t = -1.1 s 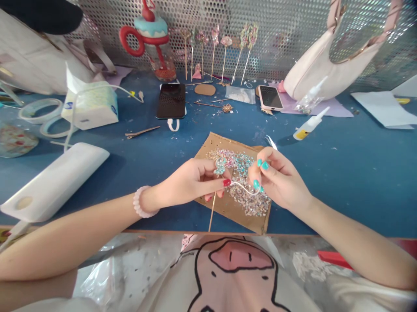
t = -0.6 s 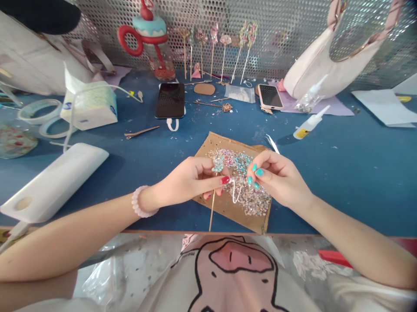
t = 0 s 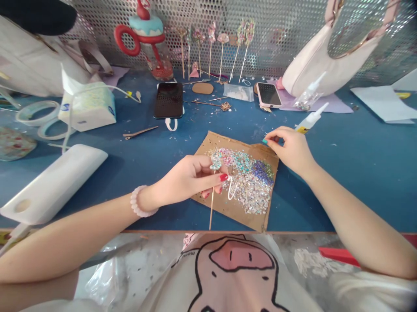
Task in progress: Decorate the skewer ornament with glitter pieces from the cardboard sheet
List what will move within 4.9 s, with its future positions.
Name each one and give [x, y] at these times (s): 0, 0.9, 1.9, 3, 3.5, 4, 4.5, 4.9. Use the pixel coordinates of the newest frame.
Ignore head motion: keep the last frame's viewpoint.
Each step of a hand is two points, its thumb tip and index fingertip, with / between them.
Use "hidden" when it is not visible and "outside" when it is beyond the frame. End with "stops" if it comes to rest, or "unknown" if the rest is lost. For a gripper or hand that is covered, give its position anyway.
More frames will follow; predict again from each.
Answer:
white string: [230, 192] [229, 192] [228, 192] [240, 186] [249, 173] [248, 170] [243, 184] [233, 190]
left hand: [228, 181]/[226, 180] [228, 182]/[226, 179] [229, 182]/[225, 179] [230, 180]/[225, 180] [228, 178]/[219, 183] [226, 174]/[217, 183] [225, 177]/[219, 182] [229, 184]/[226, 181]
right hand: [267, 141]/[265, 143] [267, 141]/[265, 139] [266, 140]/[261, 133] [247, 171]/[246, 172] [269, 156]/[270, 157] [270, 154]/[270, 155] [258, 168]/[258, 169] [236, 187]/[235, 176]

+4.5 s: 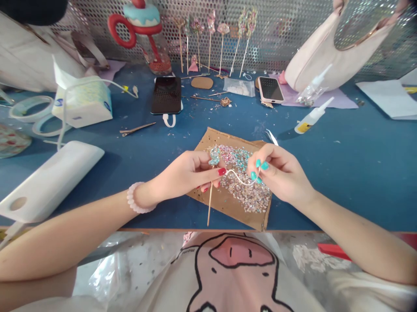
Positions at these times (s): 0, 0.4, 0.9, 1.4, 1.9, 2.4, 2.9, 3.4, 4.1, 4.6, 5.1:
white string: [243, 182] [233, 188] [234, 177] [257, 151] [328, 115] [339, 104] hidden hidden hidden hidden hidden
left hand: [225, 175]/[218, 180] [228, 183]/[225, 179] [230, 184]/[229, 180] [227, 177]/[231, 175] [228, 178]/[230, 175] [226, 176]/[229, 174] [225, 175]/[229, 174] [226, 176]/[230, 174] stops
right hand: [259, 166]/[259, 167] [236, 185]/[234, 174] [239, 175]/[236, 174] [266, 148]/[266, 145] [342, 101]/[345, 92] [347, 98]/[349, 93] [337, 98]/[343, 90] [337, 100]/[339, 92] [337, 101]/[337, 92] [336, 100]/[332, 93] [333, 103]/[331, 97]

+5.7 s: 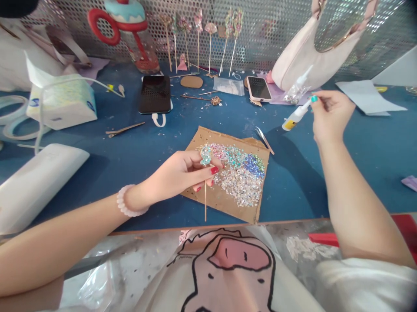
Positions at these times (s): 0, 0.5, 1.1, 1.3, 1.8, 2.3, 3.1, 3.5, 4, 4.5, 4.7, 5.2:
wooden skewer with glittery ornament: [205, 183] [206, 185] [200, 188] [200, 187] [200, 188] [199, 189] [192, 194] [184, 200] stops
metal tweezers: [265, 140] [265, 140] [258, 132] [258, 134] [257, 135] [260, 142] [250, 160] [256, 192] [246, 191] [242, 190] [241, 190] [242, 193]
left hand: [218, 173]/[222, 172] [217, 174]/[217, 176] [214, 176]/[206, 183] [213, 176]/[204, 185] [214, 176]/[202, 186] [214, 178]/[201, 189] [213, 184]/[195, 196] [208, 195]/[187, 205] [211, 196]/[188, 206] [208, 196]/[188, 206] stops
right hand: [312, 100]/[309, 95] [311, 103]/[311, 92] [260, 137]/[265, 138] [263, 136]/[266, 137] [262, 136]/[264, 137] [263, 135]/[261, 127] [259, 170]/[253, 163] [238, 205]/[233, 203] [236, 202]/[233, 201] [231, 199]/[234, 200] [230, 199]/[233, 200] [231, 202]/[233, 202]

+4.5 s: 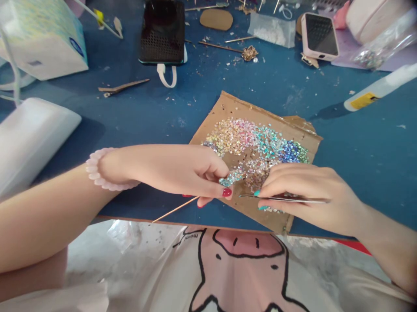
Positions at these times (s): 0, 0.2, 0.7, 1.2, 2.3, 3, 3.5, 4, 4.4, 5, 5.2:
metal tweezers: [287, 199] [285, 199] [285, 203] [285, 204] [287, 208] [288, 203] [287, 204] [286, 205] [286, 204] [286, 204] [294, 202]
left hand: [229, 193]/[201, 204] [227, 195]/[200, 205] [226, 194]/[201, 204] [219, 193]/[201, 205] [231, 194]/[201, 204] [231, 195]/[200, 204] [227, 187]/[200, 202] [227, 192]/[199, 204] [229, 193]/[199, 204] [225, 194]/[198, 205] [220, 194]/[193, 208]
right hand: [261, 203]/[264, 204] [259, 203]/[262, 204] [261, 208]/[263, 208] [259, 208]/[262, 208] [261, 209]/[264, 213] [263, 206]/[265, 211] [263, 206]/[266, 211] [259, 208]/[263, 210] [260, 209]/[264, 210] [261, 208]/[264, 211] [266, 209]/[270, 210]

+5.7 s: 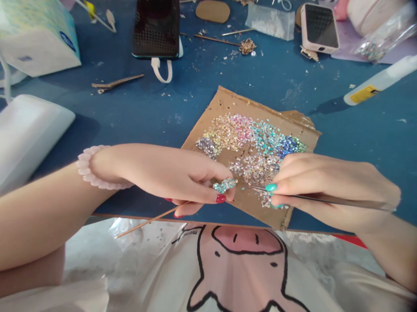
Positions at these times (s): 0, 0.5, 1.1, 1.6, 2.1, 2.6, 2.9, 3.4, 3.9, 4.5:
metal tweezers: [318, 198] [304, 201] [302, 203] stops
left hand: [222, 201]/[209, 206] [222, 199]/[213, 209] [225, 202]/[212, 210] [226, 201]/[212, 210] [232, 202]/[217, 211] [231, 204]/[209, 207] [228, 205]/[207, 206] stops
right hand: [271, 200]/[276, 207] [263, 201]/[265, 205] [263, 203]/[263, 203] [261, 200]/[262, 203] [260, 199]/[262, 200] [262, 199]/[263, 200] [262, 200]/[263, 201] stops

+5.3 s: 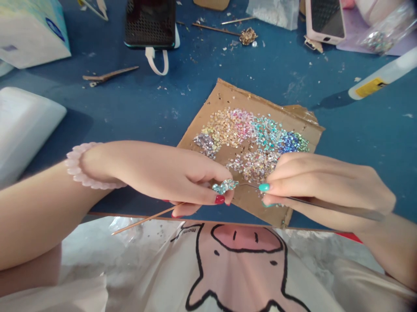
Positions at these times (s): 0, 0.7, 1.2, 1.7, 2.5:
wooden skewer with glittery ornament: [176, 206] [174, 203] [169, 179] [151, 203] [226, 152]
metal tweezers: [309, 201] [323, 166] [307, 118] [325, 121] [314, 66]
cardboard sheet with glitter pieces: [249, 152] [249, 152] [250, 156] [248, 154] [259, 114]
left hand: [227, 201]/[205, 205] [222, 193]/[218, 202] [211, 165]/[215, 171] [212, 207]/[205, 204] [276, 133]/[267, 137]
right hand: [265, 199]/[266, 205] [280, 158]/[287, 163] [293, 114]/[288, 122] [311, 124]/[297, 124] [299, 68]/[292, 67]

